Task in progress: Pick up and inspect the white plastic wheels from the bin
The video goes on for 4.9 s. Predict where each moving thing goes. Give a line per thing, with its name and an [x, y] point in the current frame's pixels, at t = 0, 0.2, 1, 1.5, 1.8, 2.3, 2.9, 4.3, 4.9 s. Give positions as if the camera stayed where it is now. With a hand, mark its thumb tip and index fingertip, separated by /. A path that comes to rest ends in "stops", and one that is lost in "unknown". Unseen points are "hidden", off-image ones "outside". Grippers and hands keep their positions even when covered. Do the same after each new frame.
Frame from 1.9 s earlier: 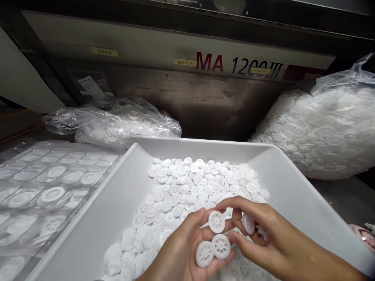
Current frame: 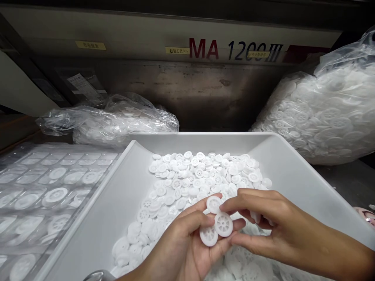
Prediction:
handful of white plastic wheels: [215, 223] [214, 222] [217, 224] [217, 224] [219, 222] [217, 221] [215, 211] [218, 231] [221, 237]
small stack of white plastic wheels: [256, 216] [257, 217] hidden hidden hidden hidden [261, 210] [252, 230] [253, 232]
left hand: [218, 219]/[226, 203] [216, 208]/[227, 199] [210, 216]/[223, 196] [213, 232]/[224, 197] [216, 238]/[229, 198] [214, 231]/[221, 200] [207, 197]/[219, 191] [215, 209]/[221, 211] [217, 220]/[236, 213]
right hand: [235, 241]/[225, 220] [239, 237]/[226, 224] [247, 262]/[244, 271] [239, 242]/[226, 241] [240, 234]/[231, 233] [236, 232]/[225, 228] [264, 203]/[247, 209] [227, 237]/[225, 244] [226, 226]/[210, 218]

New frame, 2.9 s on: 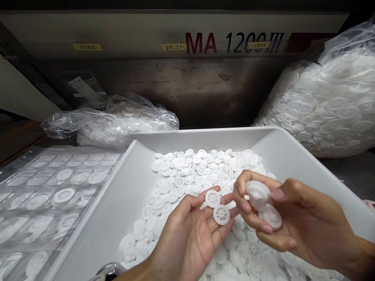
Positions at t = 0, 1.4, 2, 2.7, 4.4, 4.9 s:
handful of white plastic wheels: [217, 207] [220, 226] [223, 232] [225, 233] hidden hidden
small stack of white plastic wheels: [263, 205] [254, 225] [255, 227] [263, 212] hidden hidden
left hand: [208, 193]/[220, 186] [217, 205]/[224, 206] [219, 215]/[238, 208] [217, 212]/[233, 208] unknown
right hand: [266, 197]/[248, 204] [230, 232]/[228, 239] [228, 221]/[212, 214] [242, 191]/[234, 205] [238, 180]/[241, 183] unknown

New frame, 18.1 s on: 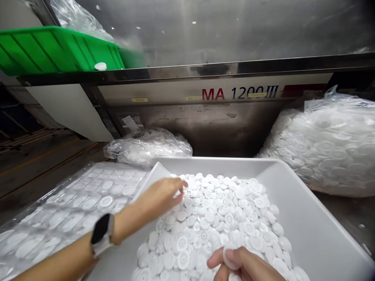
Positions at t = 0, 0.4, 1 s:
left hand: [184, 194]/[184, 187] [196, 214]/[194, 209] [243, 268]/[266, 229]

